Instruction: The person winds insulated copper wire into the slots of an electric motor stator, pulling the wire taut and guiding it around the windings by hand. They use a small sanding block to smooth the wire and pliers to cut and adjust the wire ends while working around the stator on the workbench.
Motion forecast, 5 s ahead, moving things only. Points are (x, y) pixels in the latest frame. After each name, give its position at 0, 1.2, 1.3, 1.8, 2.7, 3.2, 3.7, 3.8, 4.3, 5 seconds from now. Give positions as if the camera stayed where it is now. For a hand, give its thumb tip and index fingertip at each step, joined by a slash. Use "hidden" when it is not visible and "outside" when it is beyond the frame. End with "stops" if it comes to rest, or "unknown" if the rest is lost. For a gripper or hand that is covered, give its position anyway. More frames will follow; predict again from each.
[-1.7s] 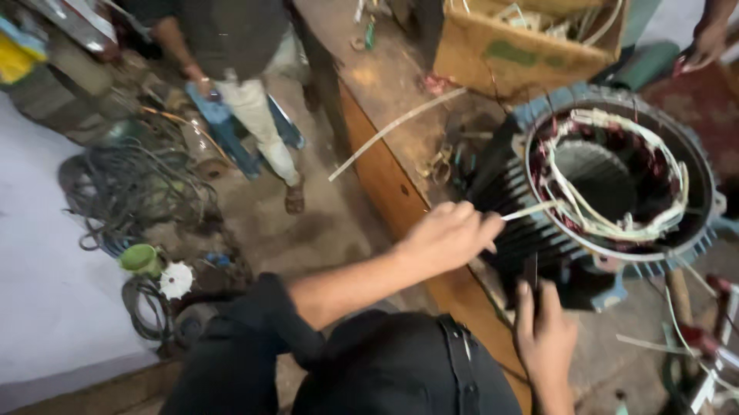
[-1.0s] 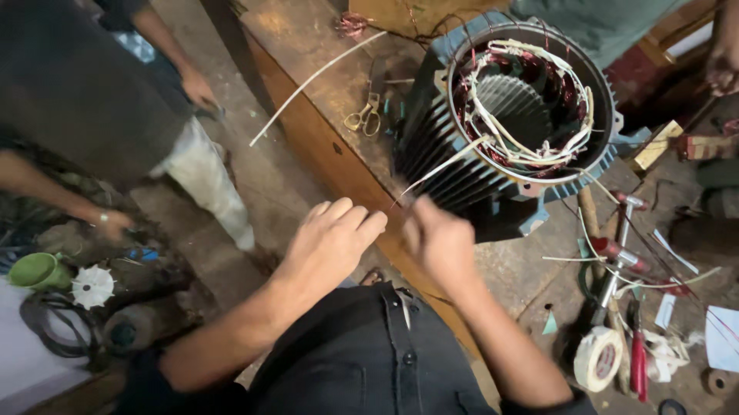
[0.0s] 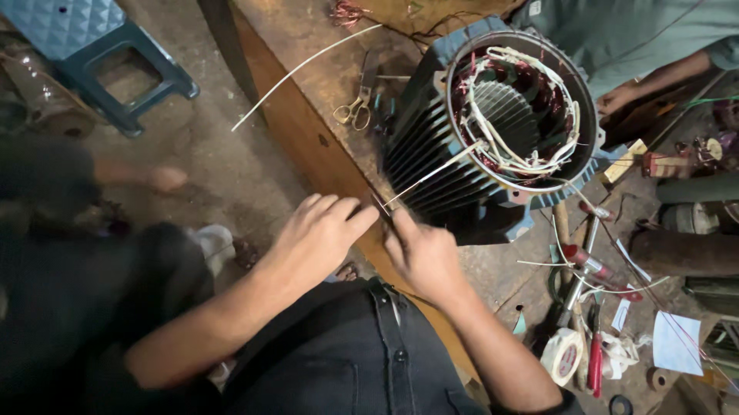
dark scraping blade: (382, 207) (390, 210) (415, 178) (413, 182) (408, 189) (430, 186) (453, 182) (388, 203) (382, 210) (417, 189)
copper lead wire with white sleeve: (413, 186) (415, 182) (416, 175) (422, 178) (414, 175) (416, 180) (418, 178) (416, 182) (411, 185) (426, 176)
left hand: (347, 233)/(371, 207) (348, 244)/(368, 209) (350, 249)/(366, 213) (366, 225)/(370, 222) (352, 251)/(365, 210) (360, 261)/(367, 220) (364, 238)/(374, 212) (350, 236)/(366, 215) (347, 259)/(368, 214) (372, 220)/(380, 209)
right hand: (398, 215)/(410, 210) (395, 215)/(407, 211) (396, 211)/(408, 211) (393, 223)/(398, 214) (395, 220)/(405, 216) (391, 219)/(396, 205) (429, 207)/(438, 209) (411, 210)/(422, 207) (394, 214)/(401, 214) (418, 211)/(424, 211)

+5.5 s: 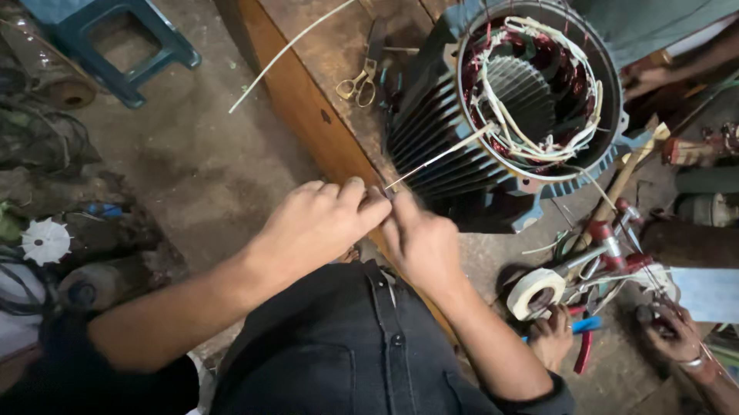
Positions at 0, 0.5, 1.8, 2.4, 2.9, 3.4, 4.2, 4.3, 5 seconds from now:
dark scraping blade: (387, 194) hidden (379, 196) (514, 243) (608, 276) (672, 182) (627, 311) (610, 327) (522, 385)
copper lead wire with white sleeve: (418, 168) (421, 163) (417, 174) (520, 65) stops
left hand: (355, 223)/(372, 199) (354, 239)/(365, 205) (355, 241)/(366, 208) (393, 218)/(380, 168) (432, 110)/(407, 61) (422, 128)/(416, 90) (484, 74)/(508, 59) (516, 69)/(546, 62) (515, 157)/(530, 155)
right hand: (397, 201)/(404, 189) (387, 203)/(394, 194) (401, 204)/(410, 193) (503, 291)/(507, 287) (588, 274)/(578, 268) (651, 183)/(632, 178) (610, 294)/(592, 290) (598, 311)/(582, 306) (511, 343)/(520, 340)

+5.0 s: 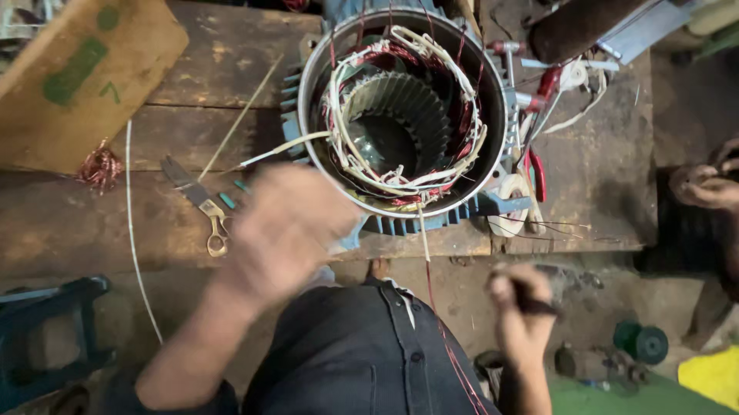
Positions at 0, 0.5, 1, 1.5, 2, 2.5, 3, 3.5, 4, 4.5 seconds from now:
dark scraping blade: (537, 307) (505, 325) (470, 345) (522, 227) (398, 263) (393, 227) (397, 221) (379, 243) (361, 264) (362, 250)
copper lead wire with white sleeve: (428, 263) (430, 256) (402, 281) (380, 232) (384, 258) (375, 267) (379, 262) (386, 238) (380, 251) (380, 241)
left hand: (340, 220)/(346, 211) (428, 302)/(446, 287) (371, 186)/(345, 188) (363, 240)/(366, 235) (334, 313)/(353, 298) (346, 308)/(356, 294) (353, 308)/(355, 294) (336, 292)/(352, 266) (343, 306)/(354, 277) (346, 298)/(352, 278)
right hand: (502, 281)/(506, 270) (462, 301)/(469, 297) (431, 318)/(431, 312) (464, 232)/(464, 231) (404, 284)/(413, 281) (392, 266)/(400, 260) (393, 264)/(405, 264) (400, 263)/(407, 257) (386, 269)/(390, 258) (386, 271)/(389, 264)

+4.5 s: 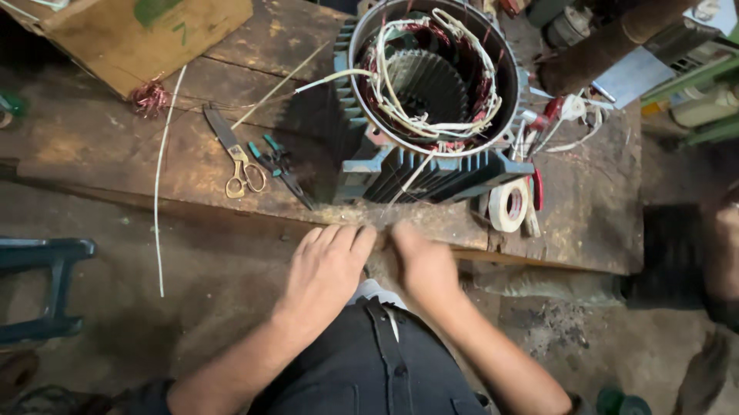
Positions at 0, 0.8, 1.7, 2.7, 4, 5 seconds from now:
dark scraping blade: (380, 211) (386, 190) (364, 208) (353, 223) (393, 199) (415, 180)
copper lead wire with white sleeve: (404, 188) (383, 187) (386, 182) (386, 188) (387, 183) (376, 183)
left hand: (357, 253)/(367, 234) (340, 263)/(358, 232) (336, 251)/(351, 225) (354, 256)/(356, 240) (354, 246)/(359, 237) (357, 242)/(360, 235)
right hand: (396, 239)/(401, 233) (382, 231)/(392, 224) (389, 218)/(403, 212) (377, 240)/(384, 227) (399, 226)/(403, 219) (409, 215)/(419, 215)

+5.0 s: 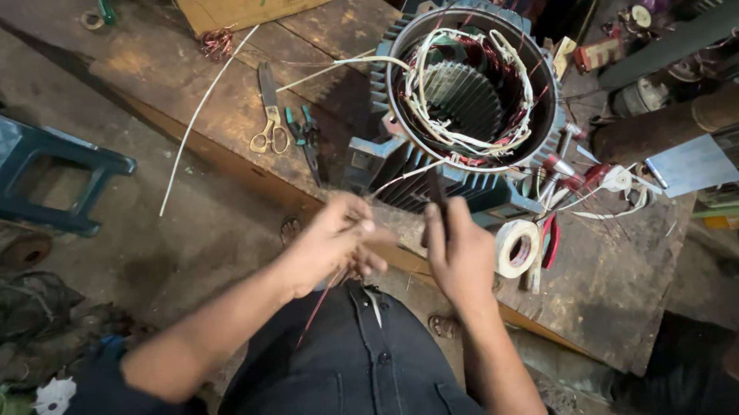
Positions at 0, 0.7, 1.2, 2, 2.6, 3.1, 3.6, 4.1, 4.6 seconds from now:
dark scraping blade: (438, 190) (367, 221) (409, 185) (466, 227) (443, 226) (368, 223) (389, 202) (412, 179) (410, 180)
copper lead wire with white sleeve: (398, 179) (407, 189) (407, 184) (438, 159) (428, 163) (407, 186) (405, 185) stops
left hand: (362, 228)/(367, 223) (359, 243)/(366, 230) (345, 238)/(361, 226) (409, 206)/(411, 198) (416, 206)/(412, 184) (359, 245)/(354, 238) (360, 242)/(354, 234) (343, 258)/(361, 219) (344, 258)/(359, 221)
right hand: (421, 222)/(431, 225) (385, 238)/(392, 226) (393, 221)/(407, 220) (460, 245)/(459, 257) (440, 248)/(447, 257) (389, 233)/(398, 227) (385, 232)/(392, 228) (394, 218)/(404, 217) (394, 218)/(406, 220)

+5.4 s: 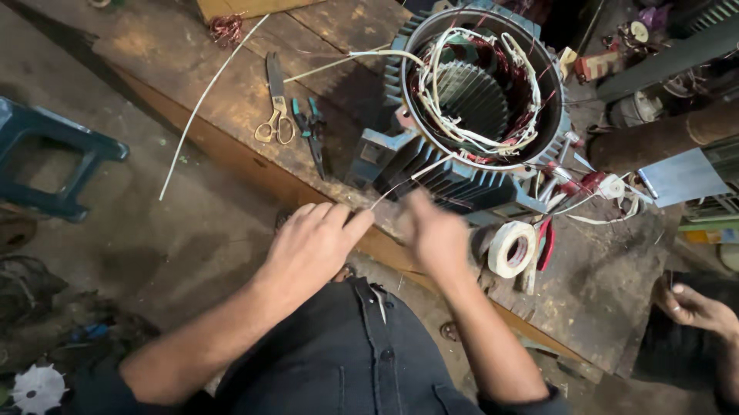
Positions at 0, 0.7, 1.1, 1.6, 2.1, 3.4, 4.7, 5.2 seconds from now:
dark scraping blade: (412, 188) (462, 178) (375, 212) (370, 219) (419, 174) hidden (456, 213) (372, 229)
copper lead wire with white sleeve: (412, 178) (417, 173) (416, 181) (416, 184) (419, 174) (419, 188) (427, 191) (414, 183)
left hand: (343, 251)/(367, 212) (367, 236)/(377, 212) (345, 241)/(370, 208) (361, 230)/(366, 218) (349, 231)/(364, 216) (345, 241)/(365, 222) (378, 240)/(384, 238) (344, 238)/(360, 217)
right hand: (396, 222)/(400, 212) (430, 213)/(438, 213) (391, 218)/(401, 215) (387, 231)/(396, 221) (399, 213)/(415, 211) (390, 233)/(399, 226) (435, 239)/(442, 237) (385, 231)/(397, 229)

